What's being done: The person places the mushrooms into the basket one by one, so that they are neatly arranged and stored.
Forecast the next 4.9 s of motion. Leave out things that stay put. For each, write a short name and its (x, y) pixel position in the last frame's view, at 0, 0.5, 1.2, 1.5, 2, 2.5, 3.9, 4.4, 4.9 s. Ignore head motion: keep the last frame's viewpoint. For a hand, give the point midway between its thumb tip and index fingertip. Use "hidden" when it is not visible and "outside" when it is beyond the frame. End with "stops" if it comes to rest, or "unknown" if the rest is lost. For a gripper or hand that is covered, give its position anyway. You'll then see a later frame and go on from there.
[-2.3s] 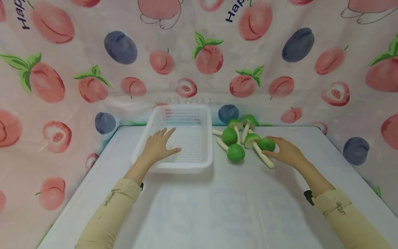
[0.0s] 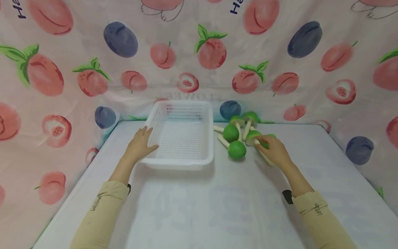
green-capped toy mushroom: (256, 142) (256, 142) (256, 144) (256, 144) (256, 143) (257, 138) (234, 115) (217, 107) (206, 101)
right hand: (257, 141) (259, 145) (260, 151) (260, 151) (260, 151) (260, 146) (237, 123) (221, 114) (208, 108)

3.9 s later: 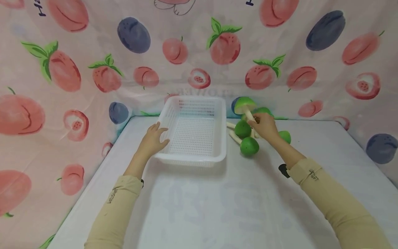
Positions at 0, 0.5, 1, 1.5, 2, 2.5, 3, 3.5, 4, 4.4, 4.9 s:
green-capped toy mushroom: (248, 112) (229, 103) (218, 97) (205, 96) (194, 101) (187, 107) (186, 115) (185, 122) stops
right hand: (250, 120) (233, 111) (220, 104) (209, 101) (196, 105) (187, 111) (186, 118) (186, 125) (187, 123) (191, 121) (194, 113)

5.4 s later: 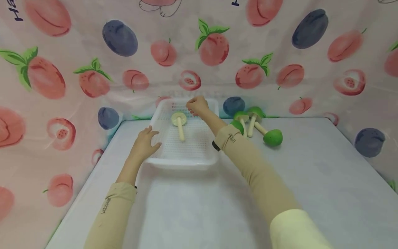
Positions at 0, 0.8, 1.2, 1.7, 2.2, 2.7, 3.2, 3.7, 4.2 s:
right hand: (189, 105) (223, 105) (239, 110) (247, 117) (250, 120) (248, 120) (253, 122) (253, 124) (252, 125)

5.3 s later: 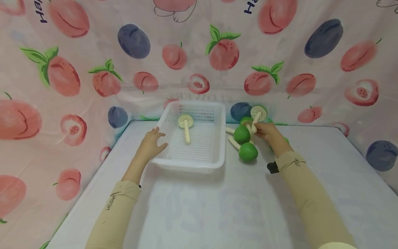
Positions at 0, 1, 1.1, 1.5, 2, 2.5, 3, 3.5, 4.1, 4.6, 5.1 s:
green-capped toy mushroom: (257, 118) (251, 118) (250, 118) (244, 119) (236, 119) (225, 119) (212, 117) (206, 114) (201, 108) (196, 102) (197, 109)
right hand: (253, 125) (250, 125) (249, 125) (244, 127) (237, 127) (227, 127) (215, 126) (209, 121) (203, 113) (194, 107) (196, 117)

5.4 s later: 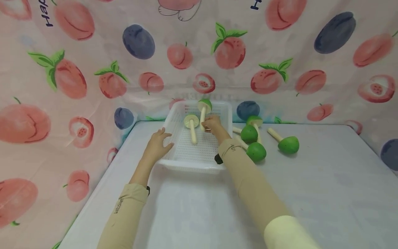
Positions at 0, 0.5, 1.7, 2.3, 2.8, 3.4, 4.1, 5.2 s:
green-capped toy mushroom: (204, 112) (205, 120) (208, 129) stops
right hand: (203, 122) (205, 129) (208, 132) (206, 129) (201, 127) (195, 118) (207, 116) (254, 120)

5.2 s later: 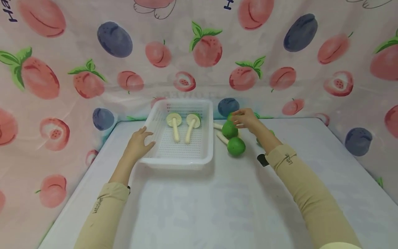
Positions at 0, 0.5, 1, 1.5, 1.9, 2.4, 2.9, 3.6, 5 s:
green-capped toy mushroom: (233, 118) (233, 118) (233, 118) (233, 118) (238, 122) (238, 123) (239, 124) (239, 120) (224, 112)
right hand: (233, 116) (243, 123) (242, 128) (240, 133) (240, 134) (242, 135) (243, 135) (244, 128) (229, 119)

